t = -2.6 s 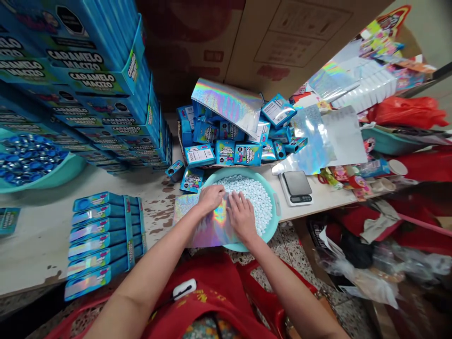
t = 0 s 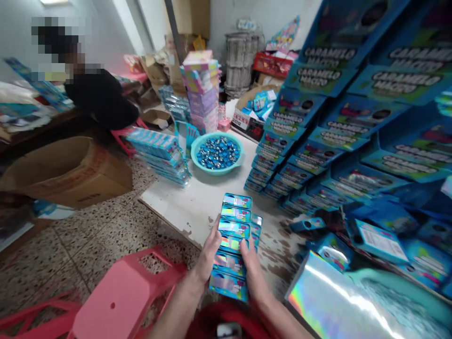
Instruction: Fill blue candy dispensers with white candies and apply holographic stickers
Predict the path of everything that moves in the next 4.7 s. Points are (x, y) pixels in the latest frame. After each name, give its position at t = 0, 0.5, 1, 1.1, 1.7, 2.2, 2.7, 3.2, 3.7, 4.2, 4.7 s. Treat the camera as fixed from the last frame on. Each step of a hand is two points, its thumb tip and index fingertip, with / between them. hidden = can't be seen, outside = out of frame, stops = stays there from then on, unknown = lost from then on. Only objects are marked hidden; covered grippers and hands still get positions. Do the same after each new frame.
holographic sticker sheet: (343, 303) (343, 303) (343, 303) (343, 303) (342, 312) (346, 316) (350, 320) (350, 320) (350, 320) (350, 320) outside
tray of blue candy dispensers: (232, 245) (197, 214) (220, 201) stops
holographic sticker strip: (237, 201) (190, 183) hidden hidden hidden hidden hidden hidden hidden hidden hidden
holographic sticker strip: hidden hidden hidden hidden hidden outside (405, 333) (248, 284) (236, 264) hidden hidden
left hand: (218, 229)/(224, 214) (189, 209)/(189, 197) (225, 198)/(217, 189) (252, 208)/(248, 201) (403, 312)/(392, 316) (397, 309)/(393, 316) (392, 330)/(388, 330) (244, 278)/(242, 285) (227, 258)/(228, 257) (248, 262)/(244, 248) (430, 313)/(414, 303)

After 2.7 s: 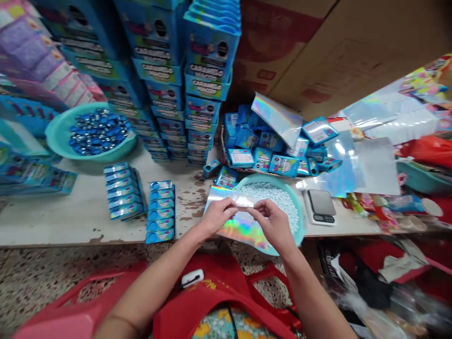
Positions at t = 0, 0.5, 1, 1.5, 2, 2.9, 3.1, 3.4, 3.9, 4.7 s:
holographic sticker sheet: (237, 220) (237, 220) (237, 220) (237, 220) (264, 213) (233, 219) (231, 220) (232, 220) (240, 215) (225, 217)
holographic sticker strip: (242, 208) (155, 248) (151, 238) hidden hidden hidden hidden hidden hidden hidden
holographic sticker strip: hidden hidden hidden hidden hidden hidden hidden (256, 199) (260, 209) (149, 226)
left hand: (238, 211)/(238, 212) (149, 247)/(150, 253) (141, 239)/(145, 237) (155, 230)/(153, 220) (264, 189)/(260, 188) (254, 193)/(250, 195) (252, 194)/(248, 196) (252, 194)/(248, 196) (257, 208)/(261, 193) (140, 228)/(147, 225)
right hand: (248, 208)/(253, 210) (163, 240)/(168, 244) (159, 235)/(160, 234) (183, 225)/(185, 217) (224, 220)/(225, 219) (258, 206)/(256, 193) (255, 209)/(253, 202) (260, 204)/(259, 205) (268, 209)/(272, 211) (158, 224)/(163, 213)

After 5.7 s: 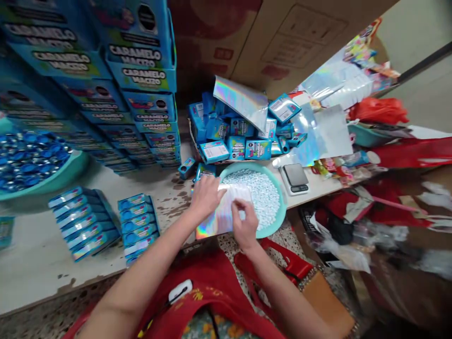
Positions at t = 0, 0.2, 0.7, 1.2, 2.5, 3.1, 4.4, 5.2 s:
tray of blue candy dispensers: (139, 228) (139, 228) (139, 228) (139, 228) (139, 228) (139, 228) (139, 233) (157, 225)
holographic sticker strip: hidden hidden (242, 193) (207, 214) (120, 262) (127, 240) hidden hidden
left hand: (218, 192)/(216, 184) (225, 185)/(223, 184) (225, 185)/(224, 184) (206, 226)/(205, 215) (112, 264)/(120, 258) (116, 246)/(124, 245) (118, 239)/(133, 228) (212, 193)/(203, 186)
right hand: (230, 206)/(230, 200) (229, 190)/(232, 180) (244, 196)/(244, 196) (211, 214)/(216, 214) (118, 262)/(130, 260) (134, 234)/(137, 237) (134, 231)/(142, 218) (222, 189)/(223, 178)

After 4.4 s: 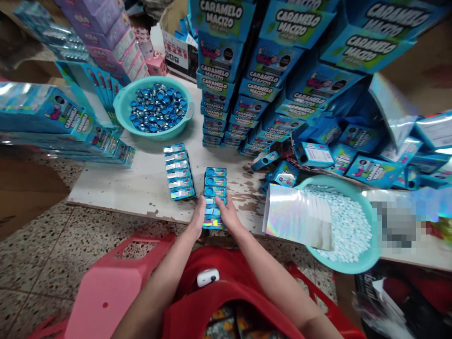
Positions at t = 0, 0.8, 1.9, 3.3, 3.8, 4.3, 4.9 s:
holographic sticker sheet: (297, 217) (290, 221) (291, 222) (298, 211) (298, 211) (289, 211) (288, 214)
tray of blue candy dispensers: (215, 199) (231, 199) (231, 199) (231, 199) (231, 200) (234, 195) (234, 195)
left hand: (206, 196)/(210, 192) (297, 193)/(287, 182) (291, 191)/(284, 190) (220, 191)/(222, 190) (229, 195)/(221, 189) (288, 187)/(281, 178) (290, 184)/(288, 185)
right hand: (217, 196)/(220, 187) (307, 194)/(311, 183) (306, 208)/(304, 199) (236, 192)/(236, 193) (244, 193)/(246, 189) (301, 192)/(304, 181) (301, 196)/(300, 186)

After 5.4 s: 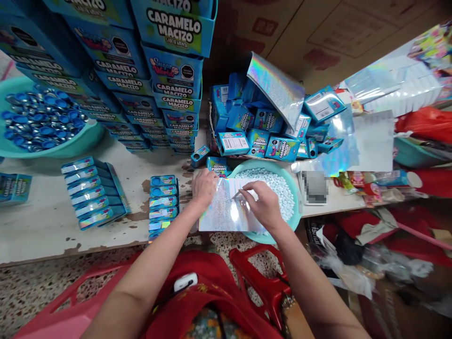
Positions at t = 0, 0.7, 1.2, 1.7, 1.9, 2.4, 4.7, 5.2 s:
holographic sticker sheet: (227, 207) (220, 206) (220, 206) (217, 205) (222, 206) (222, 207) (226, 202) (226, 202)
tray of blue candy dispensers: (163, 206) (163, 206) (163, 206) (163, 206) (163, 206) (163, 206) (69, 227) (34, 187)
holographic sticker strip: (237, 194) (160, 199) hidden hidden hidden hidden hidden hidden
left hand: (217, 177)/(216, 179) (153, 200)/(158, 195) (147, 198)/(149, 192) (209, 182)/(200, 174) (211, 180)/(208, 181) (214, 178)/(213, 181) (23, 211)/(50, 191) unknown
right hand: (241, 189)/(242, 192) (172, 193)/(174, 196) (167, 191)/(171, 184) (218, 187)/(219, 176) (218, 187)/(219, 176) (222, 189)/(224, 177) (53, 198)/(70, 189) (56, 195)/(50, 181)

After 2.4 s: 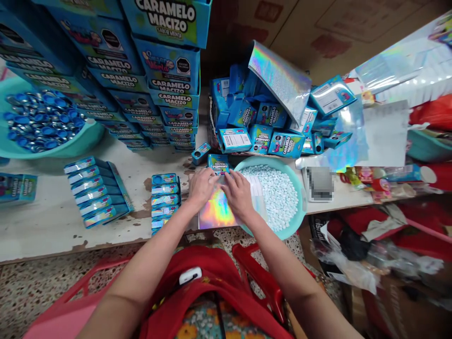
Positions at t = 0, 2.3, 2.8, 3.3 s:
tray of blue candy dispensers: (165, 202) (73, 226) (41, 189) (41, 189)
left hand: (217, 176)/(215, 179) (28, 211)/(54, 191) unknown
right hand: (225, 187)/(226, 174) (55, 199)/(73, 189) (59, 195)/(53, 181) outside

